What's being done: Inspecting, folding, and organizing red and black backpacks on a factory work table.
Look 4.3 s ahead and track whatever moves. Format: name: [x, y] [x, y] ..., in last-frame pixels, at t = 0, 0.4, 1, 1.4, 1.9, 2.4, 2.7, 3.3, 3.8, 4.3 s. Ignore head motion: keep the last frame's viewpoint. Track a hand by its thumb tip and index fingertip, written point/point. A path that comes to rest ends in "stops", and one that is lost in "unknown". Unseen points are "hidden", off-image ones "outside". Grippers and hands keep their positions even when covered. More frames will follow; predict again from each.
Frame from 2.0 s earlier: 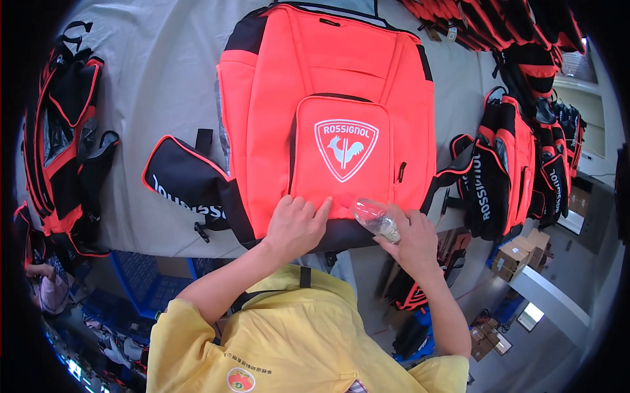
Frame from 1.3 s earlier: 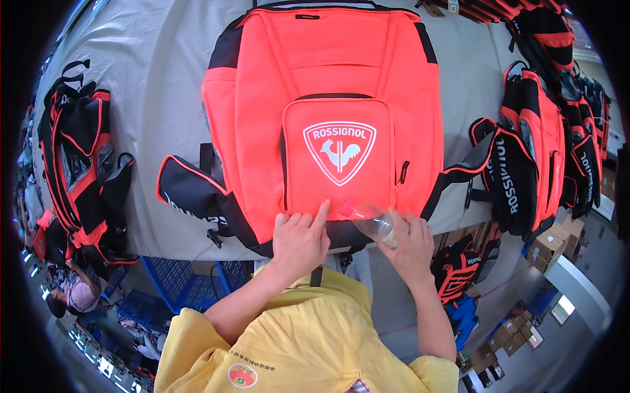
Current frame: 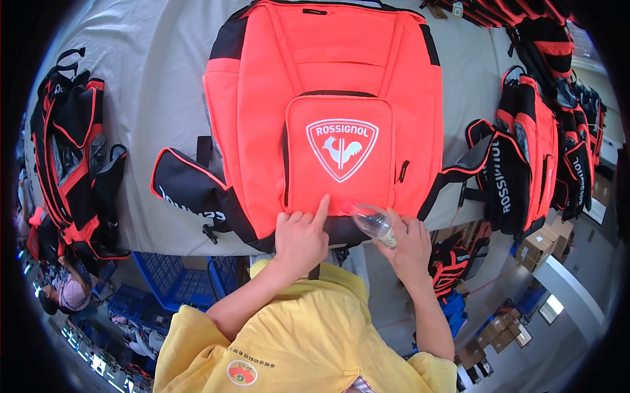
red and black Rossignol backpack: [325, 126] [324, 125] [325, 124] [325, 124] [327, 126] [329, 118] [320, 112] [346, 119] [334, 127] [341, 118]
clear plastic bottle with red cap: [373, 222] [372, 221] [372, 220] [372, 220] [389, 229] [418, 265] [389, 278] [353, 270] [343, 279] [393, 252]
left hand: [320, 234]/[327, 200] [320, 236]/[327, 201] [316, 233]/[326, 200] [312, 233]/[326, 200] [308, 227]/[322, 195] [280, 203]/[290, 169] [266, 175]/[275, 140] [281, 169]/[292, 137] [284, 179]/[298, 150] [282, 187]/[294, 162]
right hand: [380, 243]/[392, 210] [379, 242]/[393, 210] [378, 241]/[393, 210] [376, 240]/[393, 210] [381, 246]/[409, 220] [406, 269]/[425, 264] [386, 276]/[392, 279] [350, 268]/[356, 272] [336, 278]/[351, 277] [386, 252]/[395, 251]

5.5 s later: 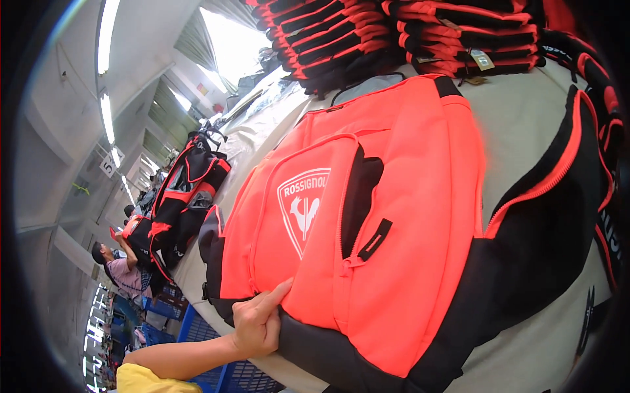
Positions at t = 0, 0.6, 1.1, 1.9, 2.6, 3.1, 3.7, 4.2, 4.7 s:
red and black Rossignol backpack: [369, 226] [359, 224] [328, 223] [356, 210] [317, 211] [337, 222] [308, 197] [356, 222] [346, 217]
left hand: [273, 310]/[288, 279] [296, 317]/[301, 298] [297, 343]/[306, 318] [298, 355]/[308, 328] [263, 343]/[266, 315] [281, 357]/[288, 337] [258, 324]/[263, 279] [295, 359]/[299, 319] [327, 356]/[340, 324]
right hand: [367, 289]/[377, 276] outside/[408, 380] [321, 362]/[334, 357] unknown

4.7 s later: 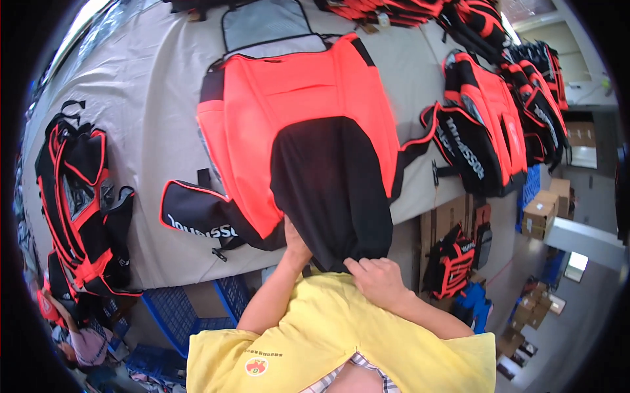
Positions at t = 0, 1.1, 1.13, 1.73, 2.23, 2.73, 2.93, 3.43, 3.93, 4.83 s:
red and black Rossignol backpack: [300, 142] [286, 143] [281, 145] [298, 139] [296, 139] [291, 133] [296, 135] [300, 135] [286, 123] [294, 141]
left hand: [321, 224]/[316, 203] [343, 230]/[326, 226] [340, 233]/[324, 229] [265, 131]/[251, 112] [261, 133]/[252, 114] [306, 82]/[294, 69] [310, 84]/[299, 76] [318, 100]/[308, 90] [253, 86]/[245, 82] [265, 152]/[264, 145]
right hand: [352, 273]/[346, 262] [287, 166]/[284, 155] [284, 177]/[280, 164] [297, 91]/[306, 98] [341, 55]/[348, 55] [300, 68]/[309, 63] [298, 70]/[309, 65] [298, 69]/[311, 66] [311, 64]/[318, 60] [335, 138]/[332, 132]

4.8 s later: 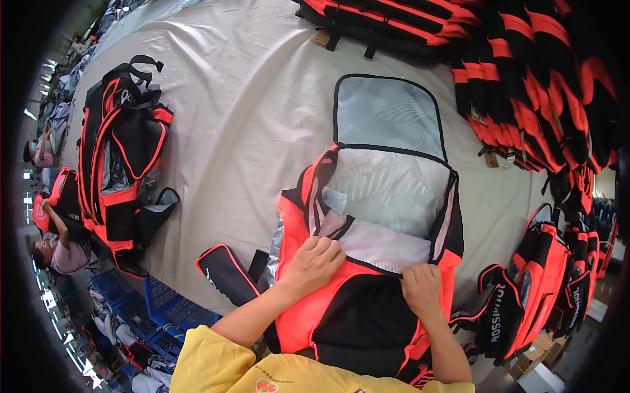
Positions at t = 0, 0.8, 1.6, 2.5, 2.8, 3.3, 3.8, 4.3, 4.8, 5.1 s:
red and black Rossignol backpack: [366, 263] [370, 264] [385, 264] [359, 264] [362, 262] [367, 257] [366, 259] stops
left hand: [334, 261]/[337, 254] [335, 263]/[336, 259] [367, 209]/[372, 179] [357, 266]/[360, 257] [356, 274]/[357, 266] [358, 277]/[360, 266] [345, 277]/[351, 264] [340, 288]/[346, 270] [336, 286]/[344, 268] [394, 295]/[398, 260]
right hand: [404, 277]/[405, 272] [402, 278]/[403, 273] [424, 344]/[434, 338] [418, 235]/[423, 222] [433, 251]/[441, 252] [437, 255]/[447, 246] [437, 267]/[432, 262] [441, 265]/[440, 255] [438, 262]/[425, 264] [429, 261]/[423, 261]

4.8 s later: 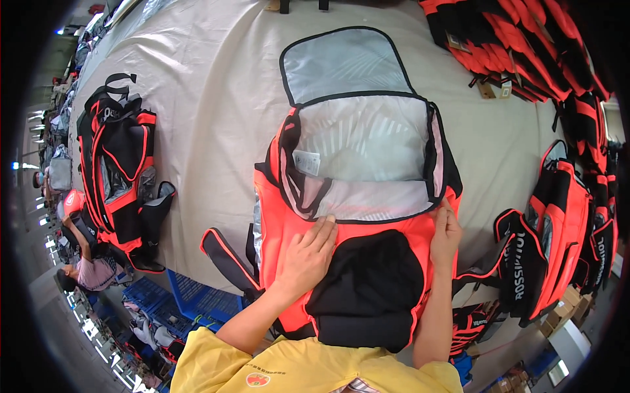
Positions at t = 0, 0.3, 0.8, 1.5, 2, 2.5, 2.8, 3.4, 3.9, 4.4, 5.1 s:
red and black Rossignol backpack: [356, 221] [355, 218] [357, 222] [360, 220] [354, 219] [369, 291] [359, 251] [369, 229] [391, 238] hidden [559, 277]
left hand: [331, 247]/[336, 226] [395, 250]/[392, 211] [387, 261]/[388, 227] [379, 254]/[381, 225] [372, 240]/[373, 211] [261, 264]/[260, 248] [240, 295]/[240, 285] [286, 279]/[285, 266] [280, 295]/[298, 274] [527, 390]/[551, 358] [365, 306]/[367, 300]
right hand: [442, 209]/[430, 213] [431, 210]/[425, 210] [432, 237]/[440, 230] [426, 233]/[434, 225] [427, 227]/[436, 218] [347, 370]/[342, 354] [378, 294]/[378, 271] [379, 294]/[362, 278] [402, 332]/[403, 308] unknown

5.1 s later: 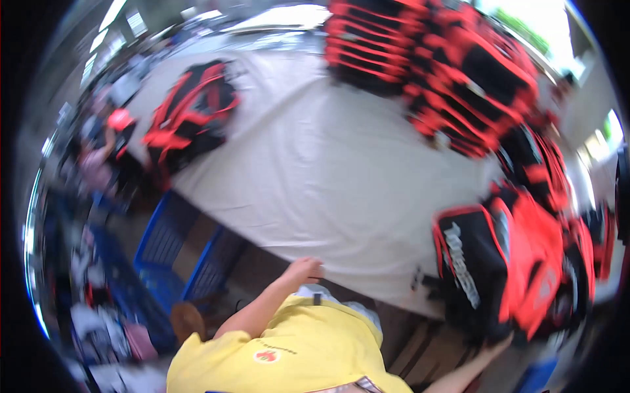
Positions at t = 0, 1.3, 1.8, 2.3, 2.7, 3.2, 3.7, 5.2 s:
red and black Rossignol backpack: [192, 108] [203, 89] [294, 113] [333, 188] [309, 186] [316, 193] [323, 189] [288, 168]
left hand: [319, 261]/[322, 264] [206, 59]/[206, 70] [194, 11]/[202, 13] [238, 63]/[242, 67] [266, 249]/[285, 213] [271, 240]/[292, 235] [281, 249]/[297, 240] [228, 202]/[230, 200]
right hand: [511, 331]/[510, 324] [365, 253]/[371, 250] [367, 227]/[354, 221] [300, 277]/[317, 275] [202, 240]/[207, 240] [142, 259]/[124, 222] [302, 203]/[314, 186] [283, 206]/[291, 197]

